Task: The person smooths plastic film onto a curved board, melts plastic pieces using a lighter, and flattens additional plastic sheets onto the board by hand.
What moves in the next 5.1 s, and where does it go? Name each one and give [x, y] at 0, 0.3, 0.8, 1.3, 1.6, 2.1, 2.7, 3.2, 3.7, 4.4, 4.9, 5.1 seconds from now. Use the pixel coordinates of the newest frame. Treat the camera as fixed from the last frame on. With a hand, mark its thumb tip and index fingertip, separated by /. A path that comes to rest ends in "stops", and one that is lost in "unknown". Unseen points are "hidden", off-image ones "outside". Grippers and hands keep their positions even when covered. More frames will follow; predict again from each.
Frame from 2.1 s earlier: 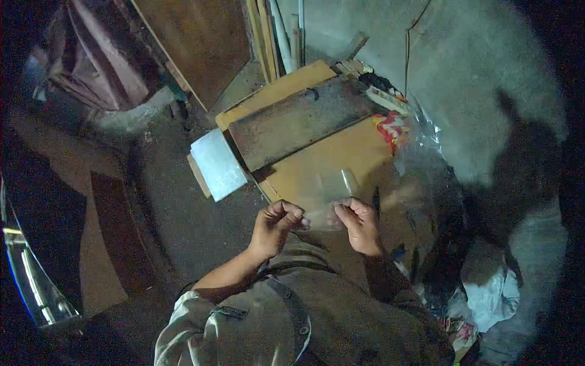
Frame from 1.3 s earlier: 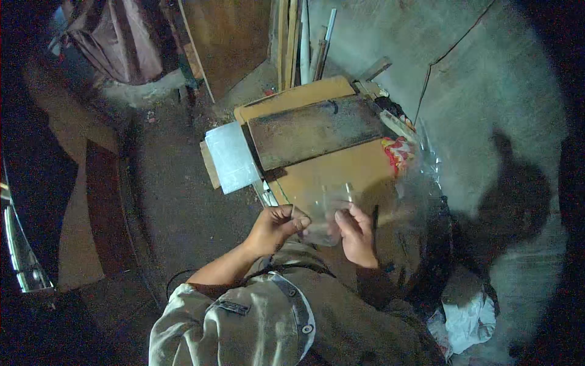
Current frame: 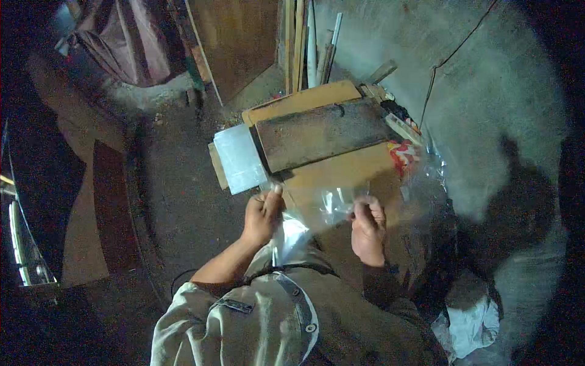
large clear plastic sheet: [309, 215] [307, 214] [301, 224] [305, 217] [299, 230] [281, 239] [288, 242] [296, 227] [315, 201] [299, 118] [301, 130] [290, 131]
left hand: [276, 187]/[282, 210] [278, 186]/[279, 210] [297, 198]/[291, 212] [280, 185]/[279, 206] [295, 196]/[288, 207] [260, 198]/[266, 213] [312, 255]/[326, 230] [276, 219]/[273, 222] [278, 207]/[276, 203] [253, 96]/[250, 97] [270, 173]/[271, 168] [269, 167]/[269, 162]
right hand: [358, 206]/[357, 203] [365, 203]/[372, 192] [310, 229]/[316, 198] [349, 205]/[365, 185] [309, 237]/[306, 217] [307, 271]/[303, 264] [330, 252]/[314, 221] [332, 247]/[316, 226] [346, 211]/[342, 202] [342, 95]/[345, 96] [350, 132]/[352, 129] [333, 137]/[333, 132]

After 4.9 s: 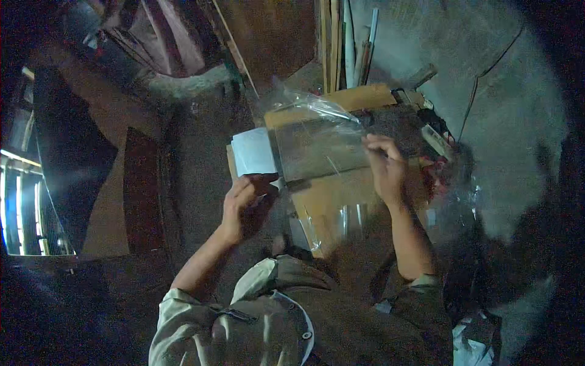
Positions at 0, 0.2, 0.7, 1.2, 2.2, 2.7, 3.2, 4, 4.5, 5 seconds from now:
large clear plastic sheet: [315, 142] [306, 139] [303, 150] [307, 145] [317, 144] stops
clear plastic strip: [350, 220] [350, 220] [350, 220] [350, 220] [350, 220] [350, 220] [349, 227] [380, 231] [379, 220] [379, 220]
left hand: [267, 192]/[268, 187] [276, 180]/[276, 175] [276, 184]/[279, 169] [304, 194]/[300, 164] [311, 203]/[303, 170] [303, 248]/[295, 222] [310, 242]/[310, 221] [308, 238]/[312, 226] [308, 238]/[314, 233] [302, 239]/[305, 235]
right hand: [367, 151]/[370, 147] [351, 153]/[351, 147] [343, 157]/[335, 145] [316, 141]/[316, 119] [341, 165]/[344, 147] [350, 220]/[354, 199] [354, 218]/[358, 212] [412, 218]/[413, 208] [357, 205]/[363, 192] [340, 203]/[344, 196]

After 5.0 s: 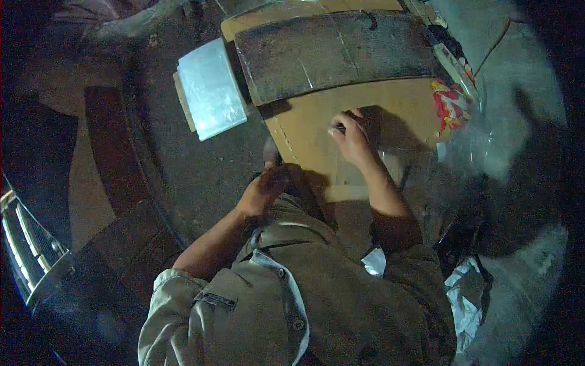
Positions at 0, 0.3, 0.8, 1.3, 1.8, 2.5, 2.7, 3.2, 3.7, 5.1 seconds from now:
small clear plastic piece: [335, 131] [336, 139] [326, 169] [320, 172] [322, 132] [324, 105] [324, 106] [321, 91] [319, 89] [317, 87]
left hand: [284, 182]/[288, 174] [288, 180]/[288, 162] [314, 185]/[318, 176] [314, 172]/[314, 169] [309, 132]/[305, 130] [304, 129]/[285, 88] [297, 128]/[278, 89] [323, 125]/[319, 95] stops
right hand: [331, 131]/[337, 122] [342, 141]/[346, 127] [328, 169]/[340, 127] [320, 179]/[328, 128] [326, 145]/[325, 145] [324, 98]/[322, 101] [322, 99]/[321, 101] [326, 100]/[325, 96] [325, 97]/[326, 98] [370, 21]/[386, 23]

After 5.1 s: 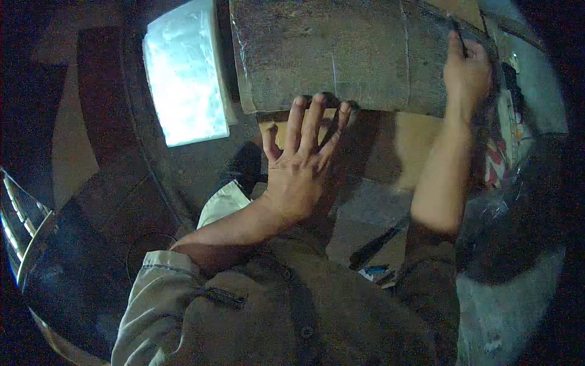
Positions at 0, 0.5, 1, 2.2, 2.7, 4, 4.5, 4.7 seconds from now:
large clear plastic sheet: [322, 53] [322, 53] [322, 53] [322, 53] [322, 53] [258, 365] outside outside
dark curved smoldering stick: [460, 40] [399, 72] [355, 93] [453, 49] stops
left hand: [336, 159]/[345, 113] [335, 157]/[344, 113] [333, 159]/[346, 114] [314, 186]/[320, 147] [295, 160]/[295, 139] [181, 327]/[223, 328] outside/[235, 365] [178, 365]/[232, 360]
right hand: [449, 32]/[465, 43] [415, 83]/[417, 74] [372, 103]/[372, 92] [453, 68]/[463, 69] [334, 125]/[342, 115] [334, 352]/[336, 345] outside/[311, 358] [299, 364]/[305, 364]

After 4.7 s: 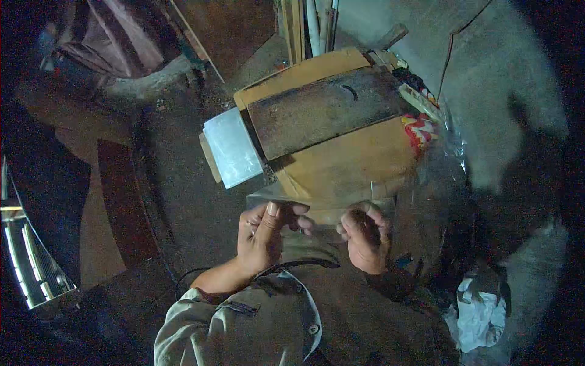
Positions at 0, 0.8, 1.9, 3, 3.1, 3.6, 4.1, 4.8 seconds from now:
large clear plastic sheet: [320, 209] [310, 220] [279, 116] [284, 115] [284, 115] [284, 117] [289, 119] [289, 119]
left hand: [271, 203]/[301, 207] [304, 280]/[305, 269] [265, 146]/[255, 123] [288, 150]/[280, 120] [292, 148]/[277, 115] [291, 150]/[270, 106] [283, 125]/[278, 101] [292, 153]/[275, 113]
right hand: [343, 216]/[348, 217] [390, 222]/[406, 168] [316, 109]/[317, 114] [296, 127]/[292, 107] [296, 121]/[292, 99] [306, 133]/[295, 104] [316, 156]/[302, 135] [316, 136]/[314, 113]

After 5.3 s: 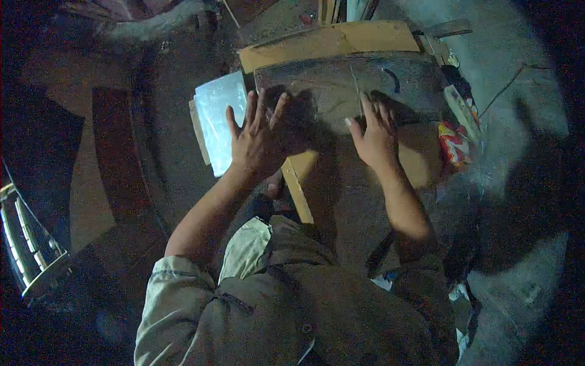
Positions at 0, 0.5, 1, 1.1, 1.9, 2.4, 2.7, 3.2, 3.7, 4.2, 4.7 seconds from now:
left hand: [300, 142]/[283, 95] [314, 188]/[299, 161] [287, 150]/[304, 153] [287, 151]/[300, 153] [303, 199]/[307, 198] [307, 171]/[300, 147] [309, 150]/[301, 114] [300, 147]/[287, 93] [304, 178]/[300, 135] [304, 182]/[298, 138] [302, 219]/[308, 185]
right hand: [349, 121]/[363, 93] [353, 120]/[363, 114] [356, 135]/[365, 128] [364, 140]/[371, 134] [368, 141]/[377, 138] [323, 109]/[329, 81] [318, 72]/[326, 48] [331, 115]/[333, 89] [335, 146]/[340, 116] [340, 149]/[347, 121] [372, 194]/[389, 172]

